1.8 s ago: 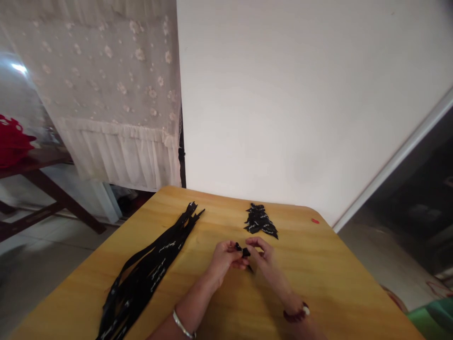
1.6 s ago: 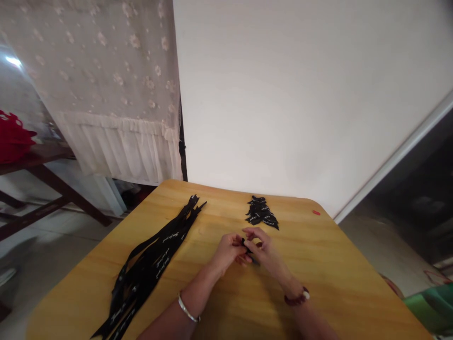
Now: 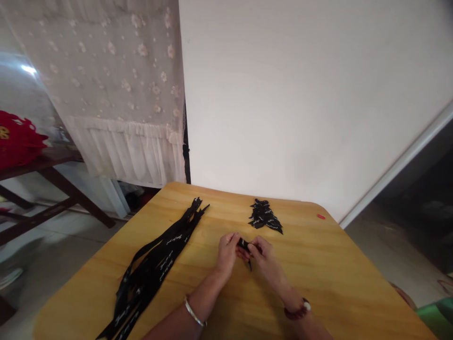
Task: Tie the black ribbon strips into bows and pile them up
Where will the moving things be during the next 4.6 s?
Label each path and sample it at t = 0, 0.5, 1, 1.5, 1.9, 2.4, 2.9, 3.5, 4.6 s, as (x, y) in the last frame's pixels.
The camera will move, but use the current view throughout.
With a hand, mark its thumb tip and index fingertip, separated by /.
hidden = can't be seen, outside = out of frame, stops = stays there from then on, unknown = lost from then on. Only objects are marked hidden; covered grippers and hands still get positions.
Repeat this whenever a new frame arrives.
left hand: (242, 232)/(242, 242) (239, 231)/(238, 230) (252, 247)/(253, 239) (250, 250)/(251, 246) (250, 248)/(250, 242) (246, 242)/(246, 240) (244, 245)/(248, 244) (245, 242)/(249, 247) (250, 245)/(248, 243)
right hand: (249, 244)/(253, 253) (253, 240)/(256, 250) (249, 241)/(246, 246) (252, 242)/(254, 246) (252, 241)/(256, 247) (253, 238)/(258, 248) (250, 241)/(256, 250) (252, 240)/(256, 248) (255, 236)/(255, 245)

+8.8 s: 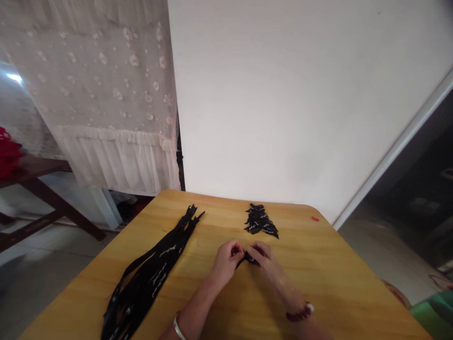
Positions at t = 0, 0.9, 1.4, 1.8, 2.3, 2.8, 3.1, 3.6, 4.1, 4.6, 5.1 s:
left hand: (243, 255)/(242, 256) (244, 258)/(240, 254) (242, 262)/(239, 256) (245, 258)/(240, 256) (249, 264)/(242, 255) (250, 264)/(243, 253) (246, 257)/(244, 253) (245, 254)/(244, 253) (244, 258)/(241, 255) (244, 259)/(240, 255) (249, 262)/(248, 261)

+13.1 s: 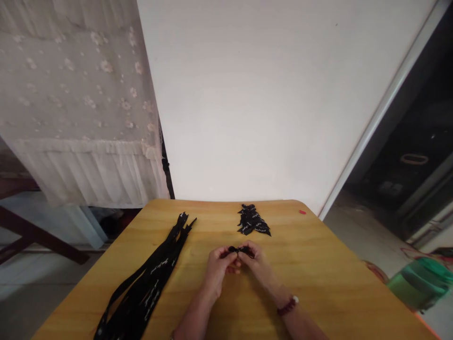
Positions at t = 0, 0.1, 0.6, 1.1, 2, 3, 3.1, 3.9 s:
black ribbon bow: (238, 250) (238, 251) (235, 250) (234, 250) (235, 254) (236, 260) (236, 260) (240, 263)
left hand: (238, 253)/(237, 252) (237, 252)/(236, 254) (232, 248)/(232, 248) (231, 248)/(230, 249) (233, 252)/(233, 250) (236, 253)/(234, 255) (237, 254)/(234, 256) (248, 268)/(237, 249)
right hand: (238, 253)/(239, 252) (237, 253)/(238, 252) (238, 251)/(242, 257) (238, 255)/(240, 260) (238, 251)/(238, 254) (239, 254)/(242, 261) (239, 255)/(243, 262) (235, 258)/(237, 262)

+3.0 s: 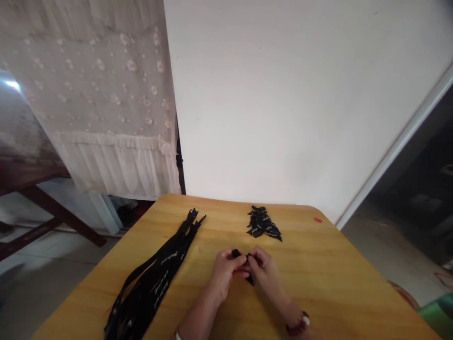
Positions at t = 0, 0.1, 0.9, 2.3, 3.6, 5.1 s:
black ribbon bow: (245, 261) (245, 261) (248, 265) (249, 256) (244, 255) (241, 252)
left hand: (246, 254)/(243, 256) (246, 256)/(242, 257) (257, 270)/(246, 250) (243, 252)/(245, 258) stops

